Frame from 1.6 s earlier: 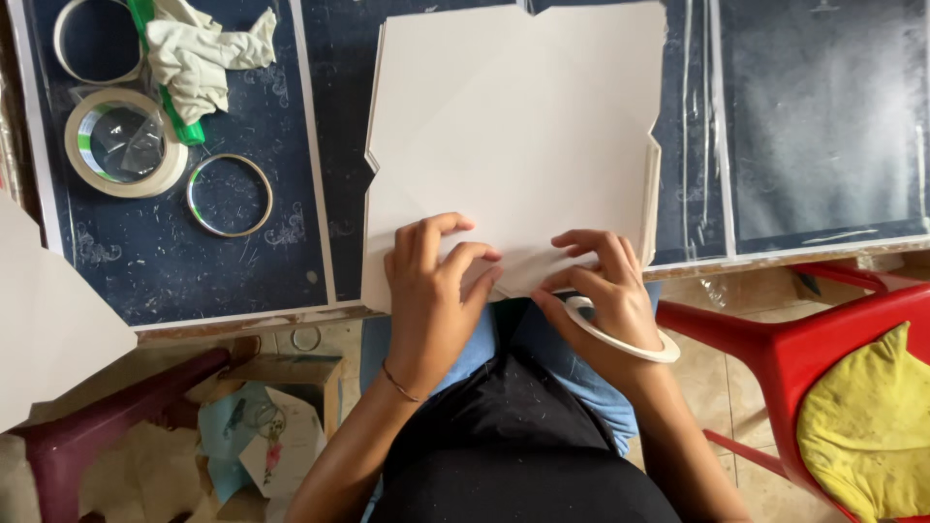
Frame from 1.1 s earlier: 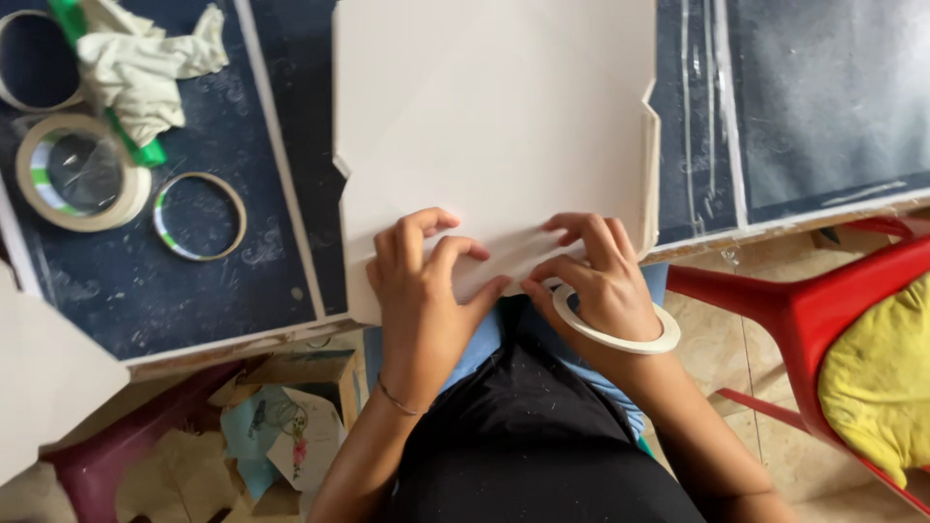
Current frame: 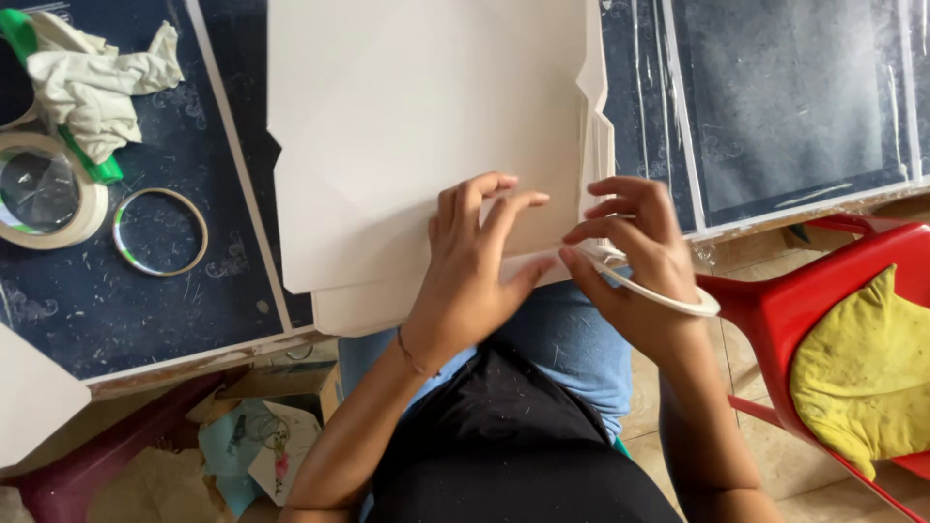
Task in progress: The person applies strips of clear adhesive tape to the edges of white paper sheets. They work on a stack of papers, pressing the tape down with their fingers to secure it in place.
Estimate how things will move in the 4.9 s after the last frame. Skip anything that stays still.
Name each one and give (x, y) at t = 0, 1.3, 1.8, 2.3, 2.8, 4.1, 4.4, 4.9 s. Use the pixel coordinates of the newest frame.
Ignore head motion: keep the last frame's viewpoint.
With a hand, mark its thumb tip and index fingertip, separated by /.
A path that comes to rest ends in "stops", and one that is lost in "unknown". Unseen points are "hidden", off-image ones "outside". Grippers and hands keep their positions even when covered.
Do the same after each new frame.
thin white tape roll: (651, 280) (587, 329) (671, 293) (643, 283) (654, 325) (666, 291) (670, 295) (634, 288)
stack of white paper sheets: (439, 138) (439, 136) (439, 136) (415, 107) (418, 113) (418, 113) (406, 105) (392, 90)
left hand: (552, 257)/(542, 201) (474, 298)/(441, 230) (526, 274)/(497, 211) (523, 237)/(528, 181) (546, 240)/(514, 191) (532, 275)/(512, 215) (528, 247)/(561, 212) (528, 240)/(504, 186)
right hand: (566, 249)/(572, 239) (500, 277)/(516, 258) (594, 253)/(608, 254) (569, 239)/(571, 234) (590, 269)/(596, 265) (594, 245)/(613, 250) (584, 242)/(595, 237) (561, 235)/(568, 237)

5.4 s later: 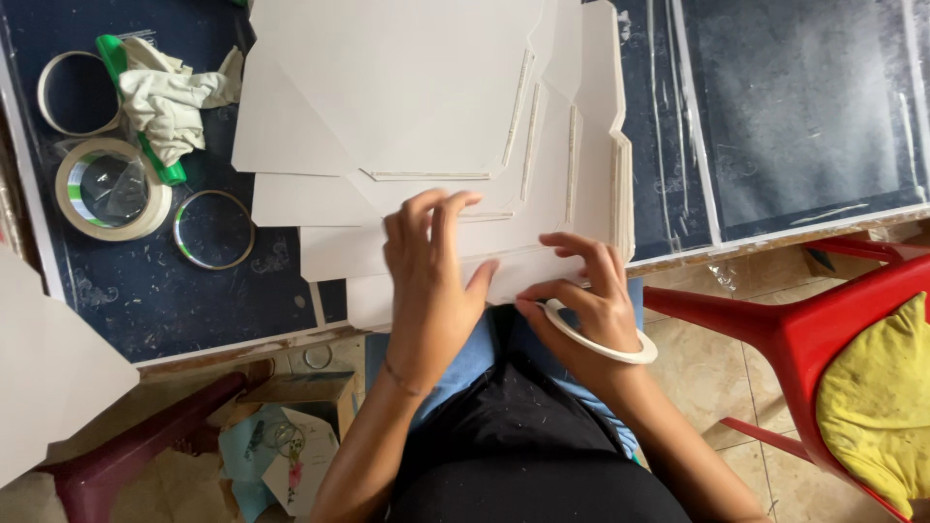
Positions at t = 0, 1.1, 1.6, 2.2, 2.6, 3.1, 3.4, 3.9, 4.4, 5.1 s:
thin white tape roll: (600, 331) (689, 315) (671, 287) (684, 348) (589, 339) (675, 329) (691, 316) (703, 319) (670, 307) (581, 342)
stack of white paper sheets: (430, 113) (430, 113) (429, 98) (432, 111) (432, 111) (432, 111) (432, 111) (438, 105) stops
left hand: (494, 271)/(476, 198) (602, 302)/(606, 242) (559, 243)/(538, 182) (573, 250)/(538, 188) (483, 302)/(462, 224) (495, 308)/(461, 237) (499, 306)/(468, 245) (558, 256)/(590, 222) (569, 257)/(553, 198) (478, 303)/(454, 228)
right hand: (517, 300)/(527, 298) (612, 265)/(630, 271) (602, 240)/(610, 241) (633, 276)/(642, 280) (509, 300)/(516, 300) (595, 282)/(606, 280) (605, 275)/(626, 277) (624, 266)/(636, 264) (601, 250)/(608, 251) (501, 297)/(513, 301)

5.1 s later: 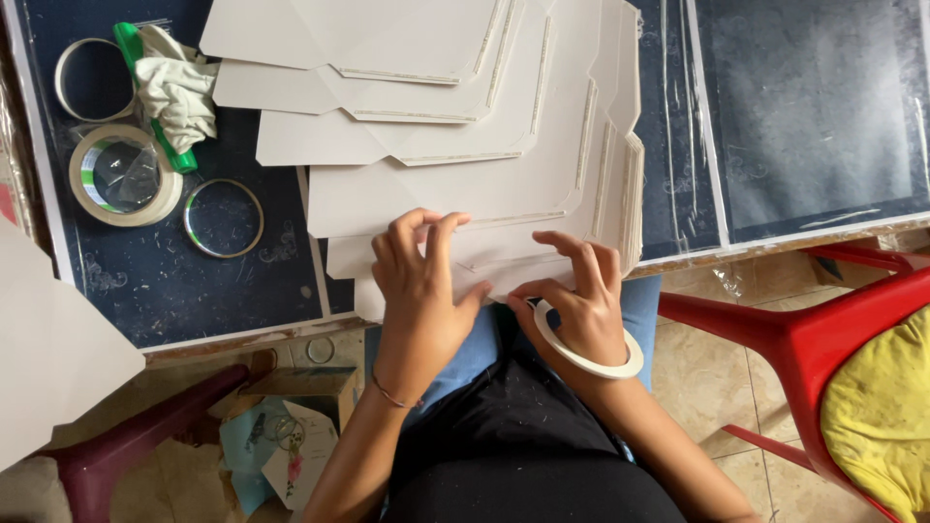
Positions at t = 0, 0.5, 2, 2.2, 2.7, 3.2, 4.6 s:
thin white tape roll: (589, 337) (703, 323) (620, 339) (597, 336) (698, 321) (706, 320) (593, 333)
left hand: (485, 296)/(464, 220) (503, 305)/(476, 226) (526, 267)/(516, 190) (494, 300)/(479, 221) (503, 301)/(482, 228) (577, 247)/(599, 213) (512, 303)/(477, 217)
right hand: (509, 291)/(521, 294) (618, 274)/(635, 276) (540, 298)/(548, 295) (522, 291)/(531, 293) (621, 270)/(637, 272) (629, 260)/(645, 260) (514, 291)/(523, 296)

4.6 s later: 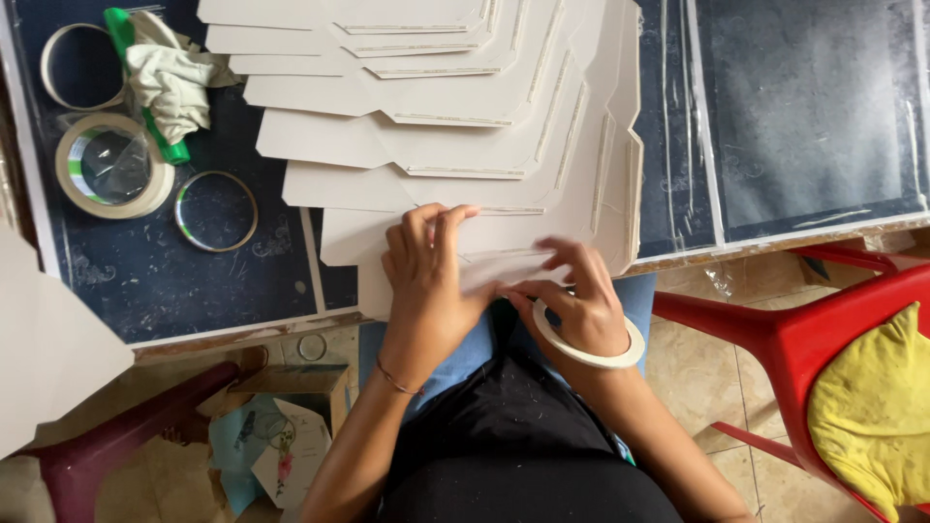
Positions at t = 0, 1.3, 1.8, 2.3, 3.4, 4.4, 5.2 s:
thin white tape roll: (589, 328) (662, 293) (655, 335) (600, 329) (651, 294) (594, 329) (705, 308)
left hand: (507, 300)/(473, 213) (562, 240)/(554, 173) (565, 241)/(550, 176) (504, 300)/(479, 216) (551, 238)/(555, 177) (503, 302)/(476, 219) (622, 299)/(621, 230)
right hand: (509, 288)/(518, 293) (595, 235)/(605, 235) (587, 282)/(592, 277) (523, 285)/(528, 287) (584, 246)/(594, 243) (520, 284)/(530, 290) (631, 258)/(648, 264)

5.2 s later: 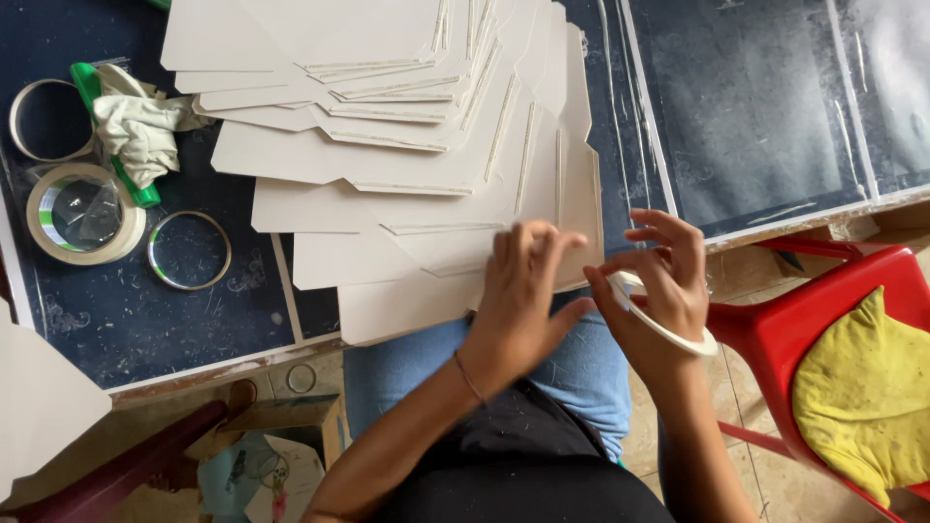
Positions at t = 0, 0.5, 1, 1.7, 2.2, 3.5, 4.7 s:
thin white tape roll: (661, 312) (641, 303) (620, 334) (670, 313) (668, 310) (566, 339) (643, 292)
left hand: (588, 309)/(579, 244) (538, 263)/(524, 201) (524, 258)/(514, 200) (481, 313)/(457, 242) (541, 264)/(565, 234) (486, 315)/(450, 235) (542, 258)/(512, 153)
right hand: (590, 269)/(606, 274) (577, 252)/(585, 241) (544, 294)/(548, 290) (589, 276)/(606, 275) (592, 259)/(610, 260) (489, 307)/(494, 304) (579, 249)/(586, 252)

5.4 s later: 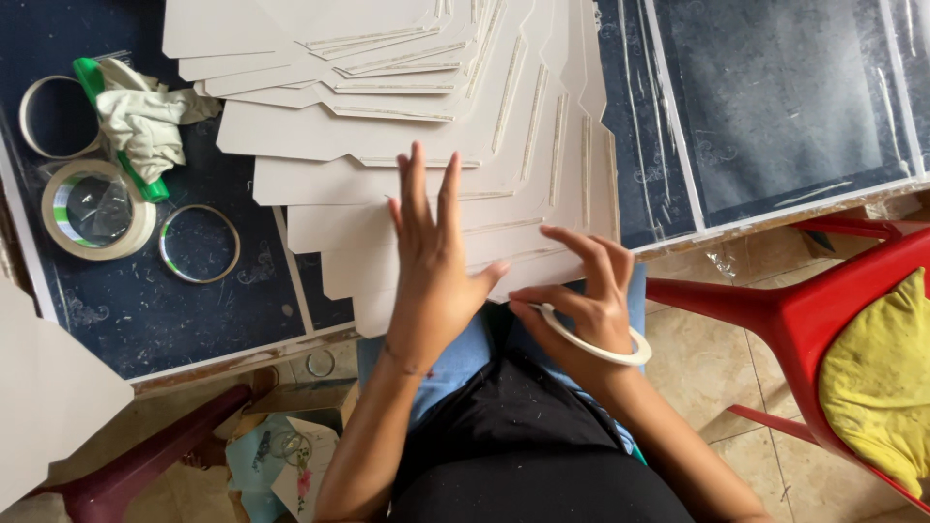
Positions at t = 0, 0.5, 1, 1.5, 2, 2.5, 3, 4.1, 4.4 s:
thin white tape roll: (594, 333) (670, 308) (690, 298) (726, 292) (683, 280) (672, 342) (593, 332) (659, 280) (654, 282)
left hand: (506, 277)/(457, 154) (493, 303)/(445, 186) (599, 267)/(591, 180) (516, 221)/(550, 176) (564, 224)/(522, 131) (573, 225)/(519, 134) (492, 302)/(439, 192) (512, 215)/(553, 156) (550, 243)/(513, 139)
right hand: (510, 299)/(517, 293) (588, 267)/(600, 262) (613, 250)/(625, 254) (628, 224)/(629, 224) (614, 215)/(617, 208) (608, 276)/(618, 278) (512, 292)/(521, 290) (582, 237)/(593, 227) (585, 230)/(591, 226)

